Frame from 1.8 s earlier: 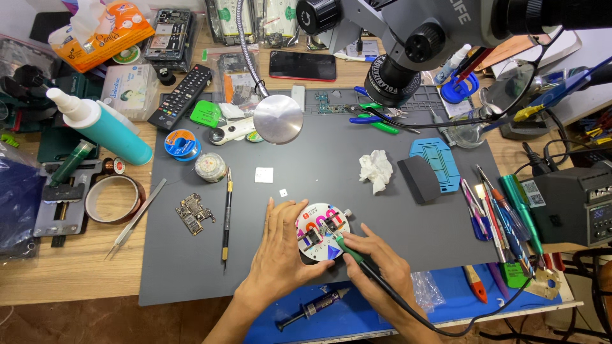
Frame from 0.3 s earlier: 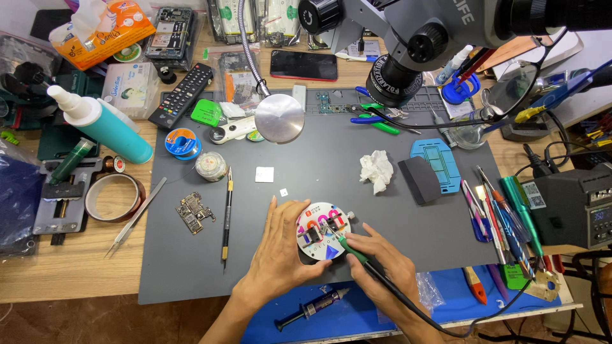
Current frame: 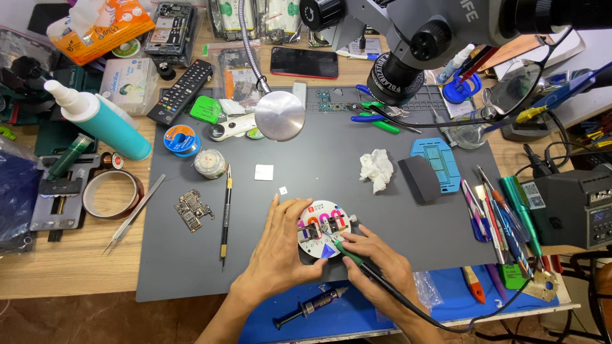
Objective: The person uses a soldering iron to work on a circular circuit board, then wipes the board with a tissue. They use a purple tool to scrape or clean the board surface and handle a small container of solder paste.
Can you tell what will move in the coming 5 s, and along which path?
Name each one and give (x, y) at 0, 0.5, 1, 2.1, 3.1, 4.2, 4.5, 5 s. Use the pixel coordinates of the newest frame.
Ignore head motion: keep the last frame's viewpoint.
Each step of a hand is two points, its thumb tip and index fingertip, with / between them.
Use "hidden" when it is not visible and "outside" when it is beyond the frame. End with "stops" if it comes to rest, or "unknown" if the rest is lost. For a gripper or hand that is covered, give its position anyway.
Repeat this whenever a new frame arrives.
green and black soldering iron: (363, 265) (362, 262) (361, 261) (420, 215) (428, 208) (414, 242) (398, 251) (381, 259)
left hand: (327, 260)/(312, 202) (326, 261)/(311, 202) (326, 261)/(311, 202) (333, 261)/(306, 198) (367, 175)/(369, 167) (342, 267)/(310, 196) (345, 282)/(311, 193) (335, 257)/(318, 200)
right hand: (344, 261)/(342, 245) (342, 257)/(338, 240) (342, 257)/(340, 241) (403, 204)/(405, 193) (410, 196)/(409, 188) (398, 236)/(399, 220) (380, 244)/(378, 229) (364, 253)/(359, 238)

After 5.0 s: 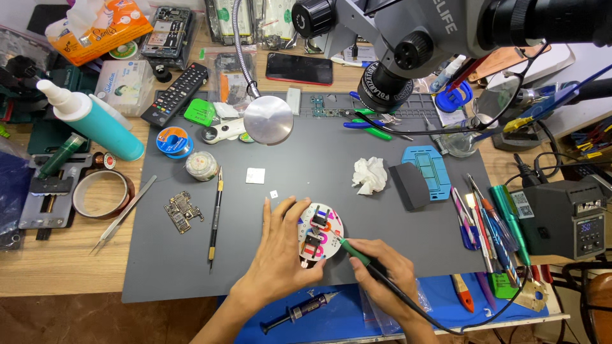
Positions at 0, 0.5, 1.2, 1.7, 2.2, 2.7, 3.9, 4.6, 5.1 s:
green and black soldering iron: (369, 265) (360, 271) (358, 265) stops
right hand: (352, 258)/(348, 243) (342, 265)/(340, 248) (342, 261)/(339, 244) (341, 259)/(338, 244) stops

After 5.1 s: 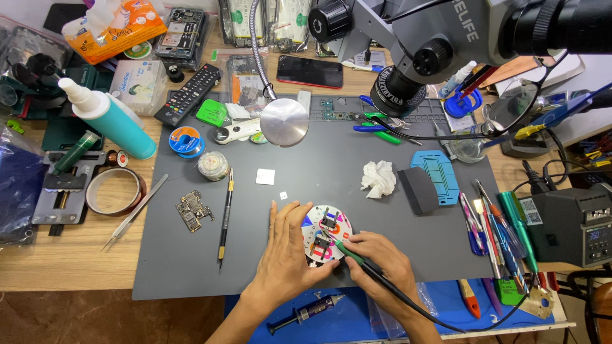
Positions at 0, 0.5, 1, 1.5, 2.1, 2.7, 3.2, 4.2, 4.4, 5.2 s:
green and black soldering iron: (364, 264) (364, 263) (369, 266) (370, 266) (367, 265) (365, 266) (365, 264) (373, 265) (374, 263) (432, 212)
left hand: (338, 261)/(310, 207) (336, 261)/(310, 207) (336, 262)/(311, 207) (337, 261)/(311, 207) (336, 262)/(311, 206) (336, 261)/(311, 207) (336, 261)/(310, 207) (337, 262)/(311, 204) (337, 263)/(312, 204) (377, 188)/(383, 173)
right hand: (348, 258)/(345, 244) (346, 259)/(343, 244) (353, 261)/(350, 247) (354, 261)/(350, 247) (352, 261)/(350, 247) (349, 260)/(346, 247) (348, 258)/(345, 246) (356, 259)/(350, 248) (355, 256)/(351, 244) (417, 199)/(410, 197)

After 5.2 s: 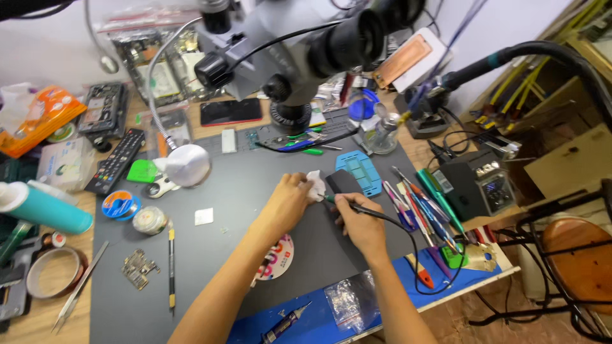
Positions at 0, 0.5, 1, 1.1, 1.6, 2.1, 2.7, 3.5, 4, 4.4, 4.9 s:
green and black soldering iron: (356, 207) (488, 237) (565, 170) (551, 165) (501, 155) stops
crumpled white tissue: (316, 185) (307, 187) (303, 189) (303, 189) (303, 189) (307, 186) (281, 251) (297, 233) (296, 249) (280, 252) (276, 254)
left hand: (311, 199)/(313, 185) (302, 195)/(305, 181) (294, 199)/(301, 182) (288, 199)/(293, 185) (215, 239)/(222, 227) (221, 265)/(223, 250) (262, 283)/(236, 240) (267, 285)/(241, 237) stops
right hand: (338, 200)/(335, 200) (461, 216)/(461, 211) (543, 157)/(540, 158) (528, 152)/(528, 156) (473, 215)/(463, 225) (303, 200)/(301, 186) (282, 260)/(277, 255) (303, 243)/(294, 227) (293, 250)/(287, 246) (282, 262)/(275, 251) (278, 269)/(267, 259)

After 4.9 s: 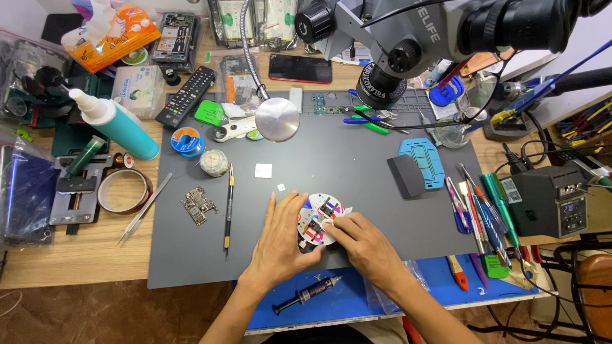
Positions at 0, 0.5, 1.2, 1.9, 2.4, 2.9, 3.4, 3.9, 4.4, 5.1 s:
crumpled white tissue: (333, 221) (337, 231) (334, 229) (340, 225) (329, 224) (333, 221) (333, 223) (370, 230) stops
right hand: (335, 236)/(327, 224) (345, 243)/(335, 231) (337, 241)/(333, 228) (336, 228)/(333, 222) (335, 230)/(330, 221) (338, 233)/(332, 224) (336, 232)/(331, 222) (398, 219)/(398, 203) (518, 239)/(517, 230) (440, 292)/(434, 291)

